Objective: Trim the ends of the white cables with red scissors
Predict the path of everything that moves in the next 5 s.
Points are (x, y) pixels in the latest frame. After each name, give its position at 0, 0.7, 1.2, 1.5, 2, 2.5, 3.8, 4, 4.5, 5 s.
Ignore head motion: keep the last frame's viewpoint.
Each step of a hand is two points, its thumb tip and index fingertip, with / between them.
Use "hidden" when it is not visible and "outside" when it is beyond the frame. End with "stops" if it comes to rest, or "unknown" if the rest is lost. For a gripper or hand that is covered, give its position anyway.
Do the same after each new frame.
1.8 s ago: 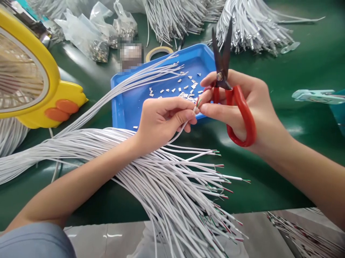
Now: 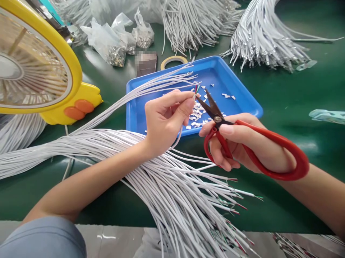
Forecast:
red-handled scissors: (220, 122) (228, 116) (220, 123) (218, 125) (263, 105) (264, 105) (259, 109) (262, 108) (251, 109) (250, 107)
single white cable: (194, 99) (198, 102) (195, 99) (196, 99) (198, 101) (213, 120) (210, 120) (211, 120) (211, 124) (212, 126)
left hand: (201, 99)/(204, 103) (205, 102)/(206, 109) (201, 99)/(203, 107) (202, 100)/(203, 109) (201, 105)/(208, 109) (215, 123)/(215, 128) (216, 122)/(215, 132) (216, 122)/(215, 134) (226, 130)/(213, 130) (217, 129)/(218, 137)
right hand: (213, 125)/(203, 137) (221, 115)/(214, 125) (209, 129)/(203, 137) (205, 128)/(201, 137) (223, 117)/(222, 113) (219, 119)/(231, 102) (220, 118)/(231, 104) (222, 118)/(237, 103) (217, 121)/(227, 105) (217, 122)/(227, 106)

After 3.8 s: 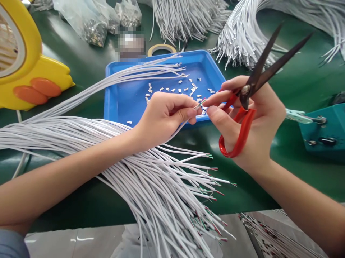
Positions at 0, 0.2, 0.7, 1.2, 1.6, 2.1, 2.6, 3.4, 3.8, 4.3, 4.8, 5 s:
red-handled scissors: (245, 95) (248, 94) (237, 96) (236, 94) (238, 97) (248, 95) (239, 89) (207, 105) (205, 108) stops
single white cable: (197, 108) (198, 107) (198, 111) (199, 114) (201, 114) (200, 110) (202, 116) (188, 94) stops
left hand: (203, 110)/(201, 121) (202, 110)/(201, 123) (212, 118)/(199, 119) (204, 118)/(204, 126) (210, 123)/(201, 125) (205, 116)/(199, 125) (202, 121)/(206, 129) (191, 96)/(196, 103) (188, 98)/(194, 105) (188, 98)/(192, 105) (190, 96)/(194, 103) (190, 97)/(195, 103)
right hand: (207, 105)/(219, 89) (209, 106)/(225, 89) (204, 109)/(215, 92) (204, 110)/(215, 92) (206, 110)/(218, 94) (210, 107)/(229, 90) (206, 100)/(212, 90) (199, 107)/(195, 99) (198, 111)/(194, 106) (196, 115)/(199, 112) (197, 112)/(200, 113) (198, 112)/(204, 112)

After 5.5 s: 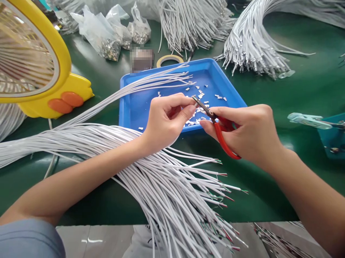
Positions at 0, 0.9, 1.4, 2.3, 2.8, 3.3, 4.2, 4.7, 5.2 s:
red-handled scissors: (213, 117) (225, 108) (216, 114) (210, 118) (211, 117) (221, 115) (254, 107) (249, 110) (256, 111)
single white cable: (195, 105) (197, 102) (197, 104) (194, 104) (195, 103) (197, 104) (206, 115) stops
left hand: (197, 107)/(202, 112) (199, 105)/(205, 108) (200, 105)/(209, 109) (195, 106)/(203, 111) (197, 106)/(201, 111) (198, 107)/(203, 110) (207, 116)/(209, 123) (206, 116)/(210, 124) (209, 117)/(213, 123)
right hand: (203, 120)/(205, 118) (213, 110)/(214, 106) (210, 115)/(207, 106) (205, 122)/(208, 120) (204, 122)/(210, 122) unknown

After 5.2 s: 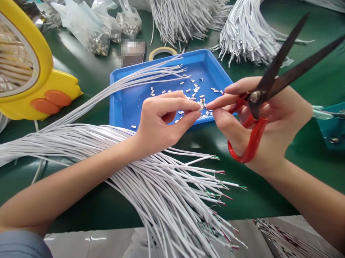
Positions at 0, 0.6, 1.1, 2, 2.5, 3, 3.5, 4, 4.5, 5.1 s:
red-handled scissors: (255, 101) (249, 107) (208, 132) (249, 103) (238, 104) (248, 92) (216, 103) (212, 104) stops
single white cable: (202, 108) (201, 109) (197, 107) (202, 111) (202, 116) (201, 110) (189, 94) stops
left hand: (203, 111)/(208, 117) (203, 110)/(208, 116) (203, 111)/(205, 117) (204, 113)/(207, 119) (203, 117)/(205, 124) (199, 112)/(206, 120) (190, 98)/(199, 100) (190, 99)/(200, 99) (191, 98)/(198, 98) (192, 98)/(200, 99)
right hand: (212, 113)/(218, 93) (208, 116)/(215, 98) (204, 130)/(199, 117) (208, 114)/(221, 94) (204, 113)/(214, 100) (212, 105)/(221, 90) (205, 107)/(202, 97) (208, 104)/(205, 90) (208, 106)/(203, 94) (208, 106)/(202, 95)

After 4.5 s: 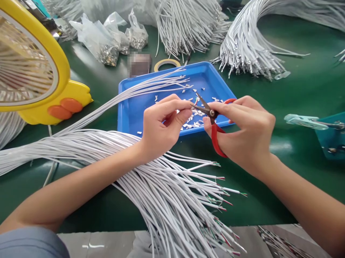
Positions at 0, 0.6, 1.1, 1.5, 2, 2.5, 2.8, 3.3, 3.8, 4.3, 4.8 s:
red-handled scissors: (213, 115) (213, 116) (209, 119) (215, 114) (211, 117) (210, 118) (211, 117) (209, 118) (228, 113) (249, 119) (238, 122)
single white cable: (192, 108) (192, 109) (190, 109) (192, 108) (192, 109) (192, 110) (192, 110) (191, 110) (191, 108) (200, 118) (201, 120)
left hand: (194, 110)/(200, 111) (194, 111)/(201, 112) (192, 110)/(199, 113) (193, 110)/(199, 113) (196, 112)/(201, 114) (196, 112)/(204, 113) (197, 112)/(202, 115) (194, 111)/(201, 114) (191, 110)/(198, 115) (203, 119)/(204, 125) (205, 122)/(206, 128)
right hand: (208, 117)/(204, 106) (209, 117)/(203, 106) (203, 123)/(198, 111) (210, 115)/(205, 106) (206, 119)/(200, 111) (204, 121)/(199, 110) (204, 121)/(198, 113) (203, 124)/(198, 111) (215, 112)/(215, 100) (211, 122)/(220, 106) (205, 125)/(213, 112)

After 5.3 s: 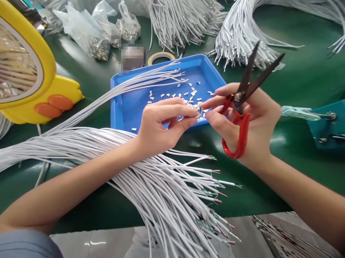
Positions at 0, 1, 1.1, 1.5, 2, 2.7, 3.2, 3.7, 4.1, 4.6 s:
left hand: (200, 117)/(204, 124) (205, 121)/(200, 127) (207, 119)/(200, 126) (200, 118)/(200, 120) (198, 119)/(201, 121) (198, 120)/(202, 122) (200, 122)/(203, 121) (198, 122)/(204, 119) (199, 123)/(205, 119) (200, 123)/(203, 124)

